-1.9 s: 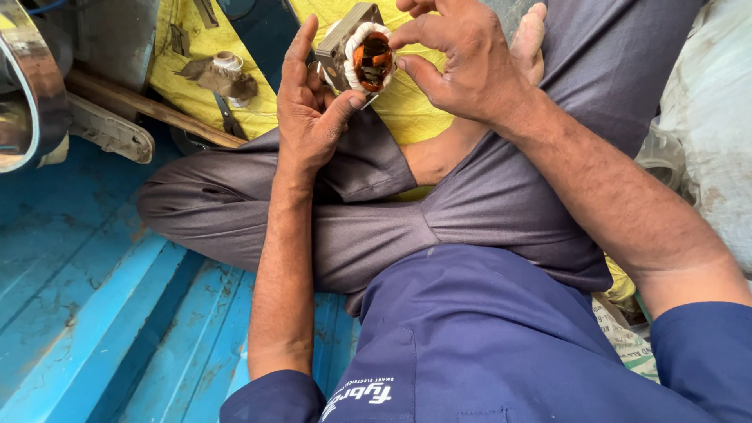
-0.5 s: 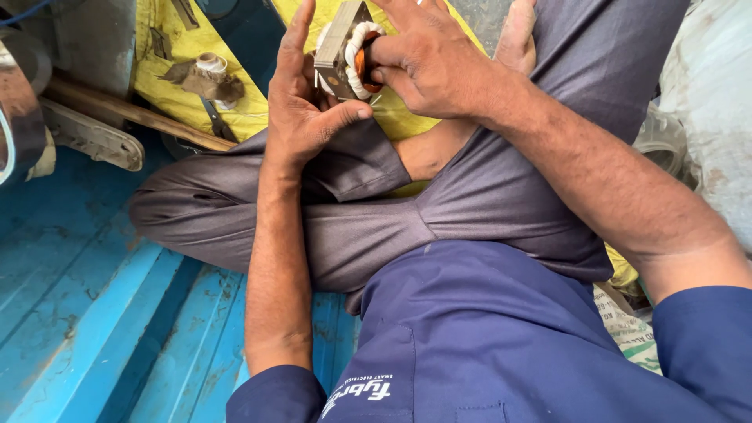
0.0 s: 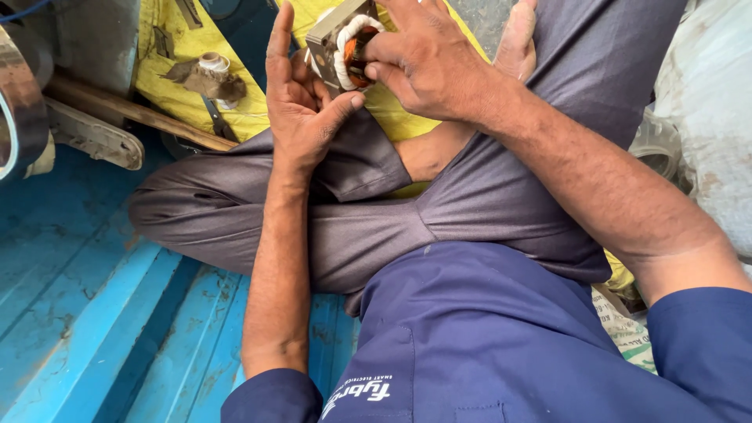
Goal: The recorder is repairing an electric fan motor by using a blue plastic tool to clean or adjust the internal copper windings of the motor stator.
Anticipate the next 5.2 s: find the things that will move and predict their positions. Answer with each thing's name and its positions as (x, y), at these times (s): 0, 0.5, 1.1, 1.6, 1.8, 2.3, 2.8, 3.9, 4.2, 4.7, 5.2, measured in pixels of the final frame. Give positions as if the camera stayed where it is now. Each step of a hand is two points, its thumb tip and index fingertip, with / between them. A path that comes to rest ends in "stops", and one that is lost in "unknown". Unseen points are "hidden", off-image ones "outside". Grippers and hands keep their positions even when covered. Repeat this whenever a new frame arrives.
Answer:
fan motor stator with copper windings: (345, 47) (353, 44) (376, 52) (375, 43) (374, 41) (351, 49) (353, 44) (364, 25) (368, 25) (359, 32) (340, 40)
left hand: (364, 100)/(282, 16) (352, 91)/(299, 10) (335, 153)/(331, 140) (343, 75)/(337, 59) (318, 89)/(287, 62) (363, 96)/(360, 93) (330, 107)/(321, 105) (306, 80)/(303, 70) (314, 79)/(297, 61) (324, 66)/(322, 56) (323, 62)/(317, 51)
right hand: (375, 74)/(376, 62) (390, 58)/(387, 58) (402, 55)/(375, 55) (404, 47)/(376, 49) (400, 47)/(372, 44) (386, 49)/(375, 50) (384, 50)/(377, 54) (395, 32)/(387, 28) (393, 32)/(373, 26) (383, 50)/(370, 37) (371, 56)/(359, 22)

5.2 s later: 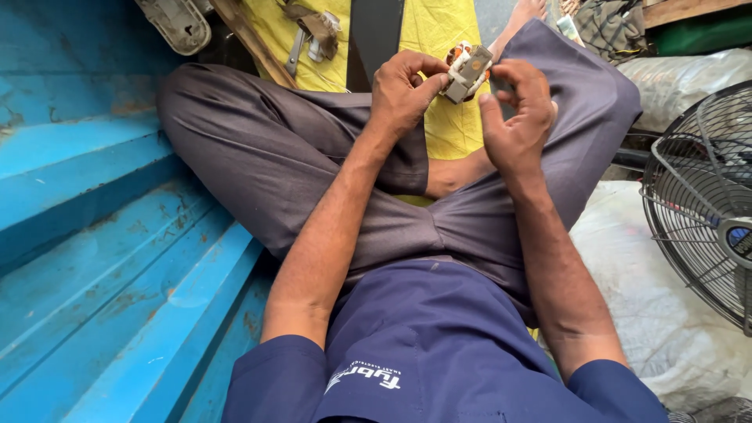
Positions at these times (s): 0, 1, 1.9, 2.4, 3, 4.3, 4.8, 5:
fan motor stator with copper windings: (466, 72) (461, 69) (461, 66) (470, 66) (472, 73) (485, 93) stops
left hand: (443, 77)/(444, 67) (421, 67)/(422, 32) (448, 71)/(453, 47) (453, 79)/(447, 57) (465, 66)/(457, 63) (413, 49)/(411, 35) (485, 90)/(445, 24) (449, 39)/(454, 57)
right hand: (486, 94)/(496, 69) (469, 75)/(472, 68) (476, 60)/(476, 52) (486, 67)/(486, 39) (469, 35)/(467, 41) (532, 114)/(533, 102) (523, 119)/(523, 103) (521, 121)/(520, 105)

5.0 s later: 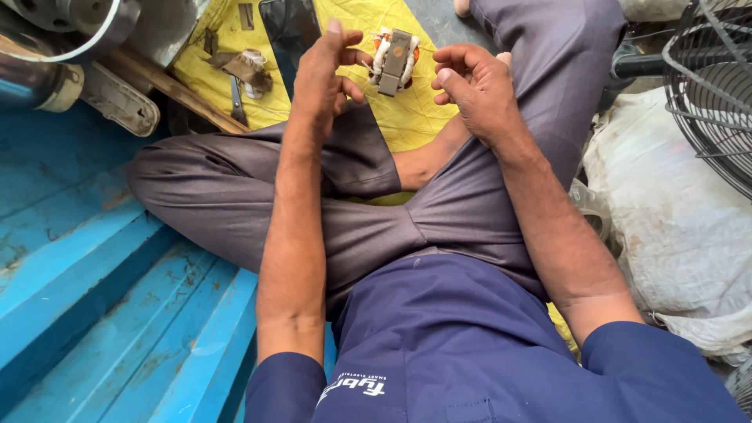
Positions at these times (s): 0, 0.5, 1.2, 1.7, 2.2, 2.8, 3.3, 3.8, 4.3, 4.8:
fan motor stator with copper windings: (394, 62) (394, 62) (394, 62) (394, 62) (394, 62) (403, 60) (388, 68) (391, 149) (404, 163) (392, 156)
left hand: (324, 26)/(351, 36) (369, 108)/(371, 54) (257, 20)/(263, 24) (366, 79)/(380, 50) (341, 86)/(347, 79) (396, 74)/(372, 23) (380, 98)/(366, 32) (377, 202)/(336, 100) (379, 214)/(354, 116) (374, 205)/(349, 106)
right hand: (441, 73)/(436, 56) (443, 74)/(441, 56) (438, 78)/(434, 61) (439, 78)/(436, 61) (433, 82)/(429, 65) (415, 72)/(415, 75) (446, 74)/(440, 59) (453, 152)/(425, 107) (449, 199)/(434, 131) (447, 199)/(453, 143)

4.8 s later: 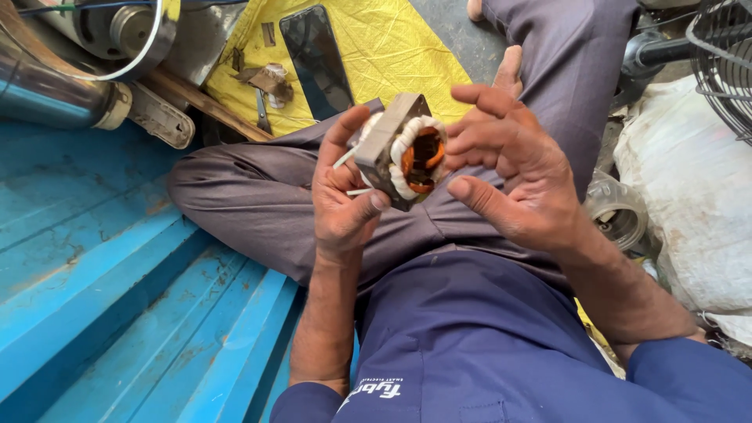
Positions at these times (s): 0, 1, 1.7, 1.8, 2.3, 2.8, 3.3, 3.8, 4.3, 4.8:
fan motor stator with copper windings: (402, 152) (395, 62) (396, 59) (395, 59) (394, 59) (396, 58) (407, 62) (403, 57) (395, 54) (400, 52)
left hand: (386, 198)/(360, 108) (405, 95)/(363, 22) (408, 86)/(361, 18) (409, 89)/(365, 20) (405, 89)/(350, 21) (409, 90)/(361, 19) (421, 109)/(369, 27) (414, 90)/(363, 16) (398, 96)/(365, 20) (405, 99)/(370, 22)
right hand: (455, 186)/(456, 131) (416, 68)/(412, 76) (416, 53)/(419, 64) (413, 54)/(414, 65) (413, 54)/(417, 63) (413, 54)/(415, 66) (423, 61)/(417, 51) (424, 58)/(419, 52) (436, 56)/(443, 42) (430, 92)/(417, 64)

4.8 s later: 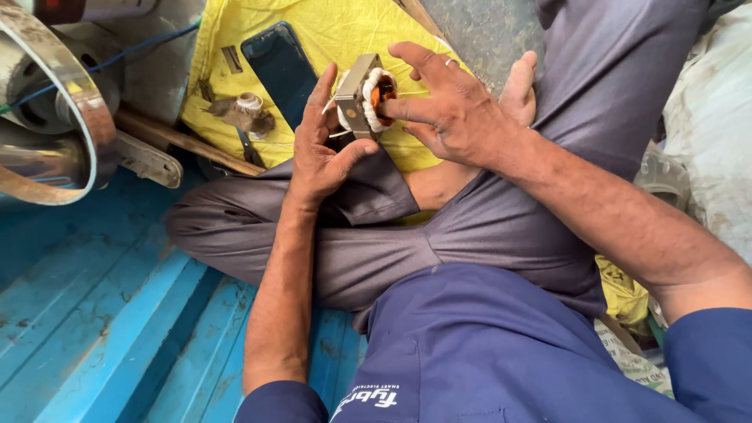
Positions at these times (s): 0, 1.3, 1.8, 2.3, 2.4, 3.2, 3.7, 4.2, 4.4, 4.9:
fan motor stator with copper windings: (365, 98) (368, 110) stops
left hand: (379, 148)/(328, 66) (381, 160)/(340, 79) (385, 166)/(340, 91) (389, 164)/(337, 88) (385, 165)/(337, 86) (383, 161)/(325, 84) (385, 166)/(336, 99) (381, 164)/(338, 94) (383, 162)/(332, 97) (381, 161)/(328, 88)
right hand: (408, 132)/(386, 110) (399, 131)/(397, 119) (396, 141)/(399, 123) (399, 141)/(399, 123) (398, 136)/(398, 120) (394, 143)/(398, 128) (396, 142)/(393, 125) (398, 140)/(396, 129) (396, 138)/(396, 123) (396, 148)/(396, 129)

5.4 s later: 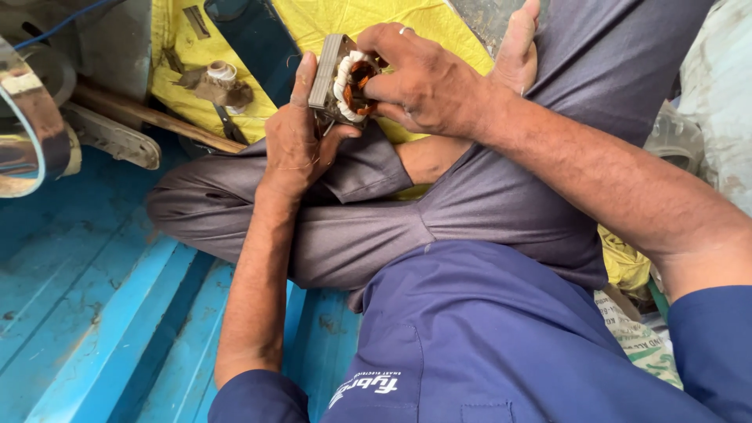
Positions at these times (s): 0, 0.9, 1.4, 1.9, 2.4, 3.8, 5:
fan motor stator with copper windings: (343, 81) (341, 77) (345, 81) (342, 80) (344, 82) (425, 133) (423, 120)
left hand: (365, 132)/(303, 58) (358, 133)/(287, 49) (367, 133)/(303, 58) (363, 132)/(299, 52) (366, 135)/(302, 55) (368, 153)/(364, 124) (363, 163)/(356, 173)
right hand: (374, 117)/(370, 94) (374, 109)/(370, 88) (377, 104)/(375, 91) (398, 120)/(382, 93) (372, 83)/(358, 58) (444, 95)/(414, 87) (426, 95)/(395, 85)

